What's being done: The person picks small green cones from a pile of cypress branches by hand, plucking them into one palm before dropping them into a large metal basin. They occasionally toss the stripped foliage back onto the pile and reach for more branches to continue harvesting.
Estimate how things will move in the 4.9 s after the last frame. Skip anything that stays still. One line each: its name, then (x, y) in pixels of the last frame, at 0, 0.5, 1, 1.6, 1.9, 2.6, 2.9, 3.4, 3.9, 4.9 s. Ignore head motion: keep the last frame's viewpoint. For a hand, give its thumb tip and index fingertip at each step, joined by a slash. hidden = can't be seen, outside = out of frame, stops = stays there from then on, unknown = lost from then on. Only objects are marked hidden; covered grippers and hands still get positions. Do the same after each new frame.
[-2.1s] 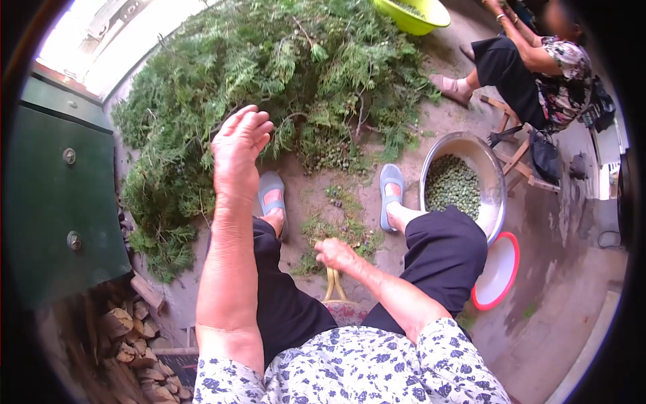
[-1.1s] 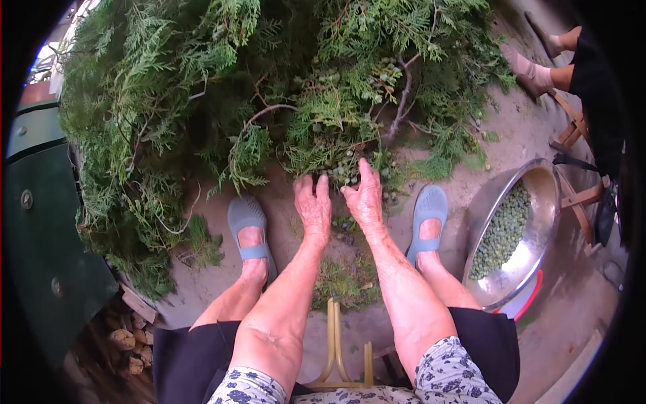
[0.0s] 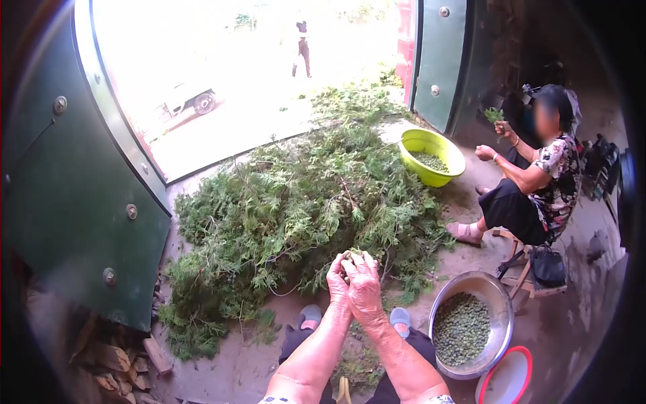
handful of small green cypress cones with leaf bits: (351, 263) (350, 254) (354, 248) (383, 259) (376, 259) (365, 260) (361, 267) (365, 259) (362, 254) (344, 248)
left hand: (338, 257)/(347, 254) (341, 245)/(352, 241) (334, 234)/(345, 229) (377, 246)/(381, 236) (355, 240)/(357, 227) (348, 244)/(362, 240) (356, 247)/(370, 242) (352, 243)/(365, 239) (348, 241)/(359, 234) (330, 235)/(341, 227)
right hand: (345, 276)/(346, 260) (355, 255)/(359, 241) (403, 241)/(384, 235) (406, 243)/(384, 235) (409, 241)/(387, 234) (395, 236)/(379, 226) (364, 238)/(366, 231) (404, 236)/(397, 227) (407, 239)/(400, 232) (385, 234)/(381, 230)

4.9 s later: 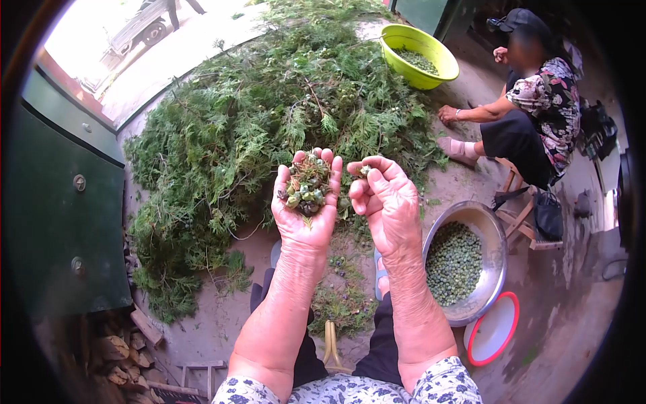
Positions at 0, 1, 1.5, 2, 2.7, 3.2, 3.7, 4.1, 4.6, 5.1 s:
handful of small green cypress cones with leaf bits: (307, 186) (309, 188) (309, 183) (308, 183) (314, 182) (306, 185) (311, 181) (307, 184) (314, 188) (323, 188)
left hand: (283, 168)/(299, 153) (285, 169)/(302, 156) (283, 167)/(300, 154) (284, 166)/(300, 153) (288, 166)/(308, 159) (281, 164)/(300, 157) (286, 164)/(306, 157) (282, 162)/(301, 155) (291, 163)/(310, 157) (296, 168)/(316, 158)
right hand: (374, 167)/(366, 159) (324, 204)/(324, 188) (324, 200)/(330, 189) (326, 194)/(324, 185) (306, 212)/(303, 189) (346, 173)/(335, 172) (307, 204)/(308, 193) (313, 197)/(314, 190) (344, 174)/(341, 166) (354, 176)/(351, 167)

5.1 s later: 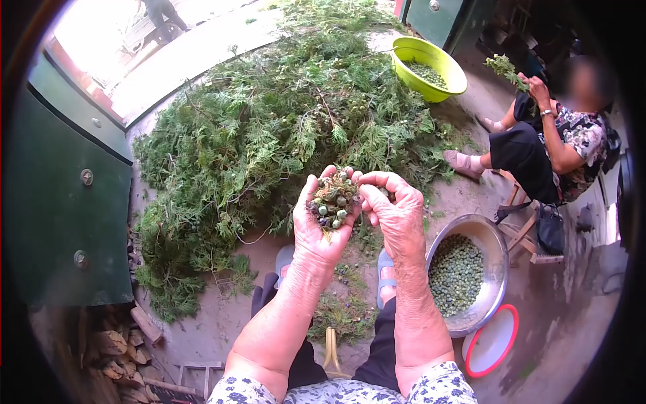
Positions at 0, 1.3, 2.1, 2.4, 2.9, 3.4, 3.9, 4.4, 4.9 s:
handful of small green cypress cones with leaf bits: (334, 199) (313, 360) (314, 387) (321, 381) (325, 380) (332, 387) (336, 386) (331, 382) (335, 378)
left hand: (310, 178)/(329, 169) (294, 341)/(310, 340) (297, 371)/(315, 370) (308, 365)/(327, 359) (313, 360)/(334, 358) (325, 367)/(341, 365) (325, 365)/(349, 368) (323, 359)/(341, 363) (328, 359)/(348, 360)
right hand: (365, 189)/(362, 180) (392, 359)/(401, 342) (356, 372)/(346, 365) (363, 367)/(365, 357) (348, 376)/(346, 370) (339, 374)/(339, 365) (370, 371)/(362, 369) (345, 378)/(345, 372) (381, 353)/(368, 348)

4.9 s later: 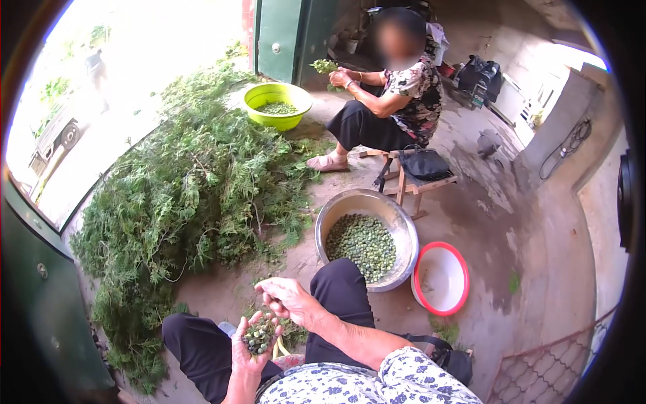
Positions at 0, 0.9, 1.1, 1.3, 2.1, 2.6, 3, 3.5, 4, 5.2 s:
handful of small green cypress cones with leaf bits: (259, 335) (240, 322) (241, 321) (242, 322) (240, 326) (247, 330) (249, 328) (251, 326) hidden (262, 320)
left hand: (242, 317)/(259, 314) (221, 307)/(232, 299) (222, 307)/(234, 300) (224, 307)/(234, 300) (223, 313)/(233, 307) (230, 316)/(240, 311) (230, 313)/(241, 309) (234, 311)/(244, 307) (237, 310)/(248, 300) (240, 307)/(252, 300)
right hand: (263, 283)/(256, 286) (253, 328)/(249, 316) (254, 324)/(251, 313) (257, 321)/(256, 311) (273, 308)/(266, 306) (238, 230)/(232, 237) (276, 201)/(266, 201) (384, 223)/(385, 220) (242, 338)/(236, 312) (270, 282)/(261, 274)

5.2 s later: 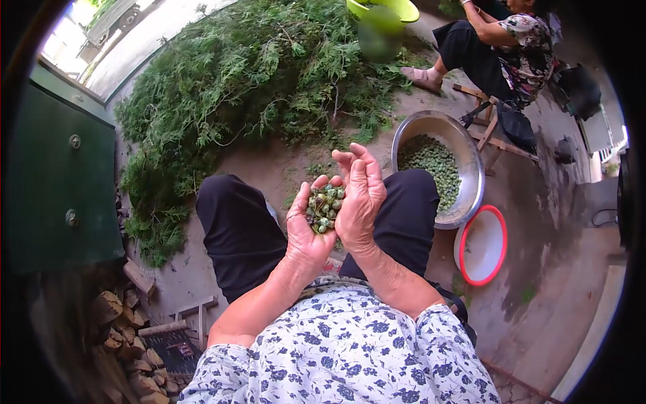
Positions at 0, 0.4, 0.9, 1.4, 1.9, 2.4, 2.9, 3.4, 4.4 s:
handful of small green cypress cones with leaf bits: (325, 207) (314, 203) (306, 205) (303, 209) (301, 206) (295, 208) (297, 206) (292, 207) (306, 194)
left hand: (305, 184)/(322, 179) (296, 182)/(313, 176) (288, 184)/(303, 178) (286, 188)/(300, 182) (285, 184)/(300, 178) (280, 185)/(295, 180) (281, 184)/(297, 180) (277, 187)/(290, 182) (286, 170)/(302, 162)
right hand: (360, 162)/(351, 148) (344, 176)/(341, 163) (325, 192)/(326, 181) (315, 196)/(308, 185) (327, 184)/(321, 178) (313, 203)/(309, 195) (309, 214)/(310, 202) (335, 188)/(331, 180) (472, 155)/(478, 144)

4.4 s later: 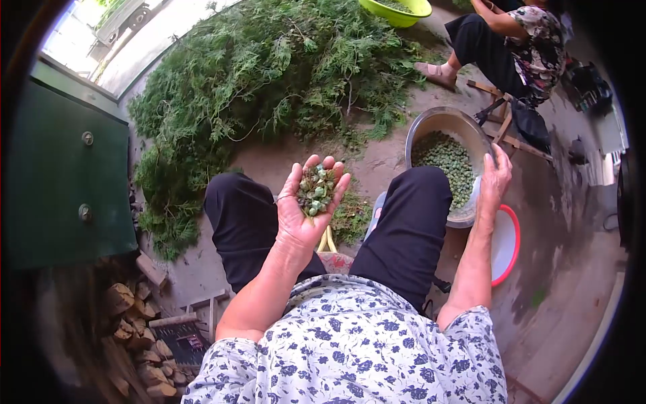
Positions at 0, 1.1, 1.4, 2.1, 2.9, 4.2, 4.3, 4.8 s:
handful of small green cypress cones with leaf bits: (316, 190) (324, 207) (323, 208) (326, 208) (310, 204) (310, 175) (319, 170) (344, 155)
left hand: (297, 166)/(313, 158) (308, 180)/(324, 179) (305, 180)/(324, 177) (310, 180)/(327, 177) (293, 182)/(307, 179) (230, 158)/(281, 114) (229, 166)/(282, 112) (273, 147)/(299, 126)
right hand: (485, 153)/(491, 142) (339, 172)/(333, 171) (375, 156)/(366, 155) (352, 185)/(349, 180) (355, 186)/(351, 183) (370, 131)/(327, 121) (369, 134)/(323, 126) (396, 126)/(350, 109)

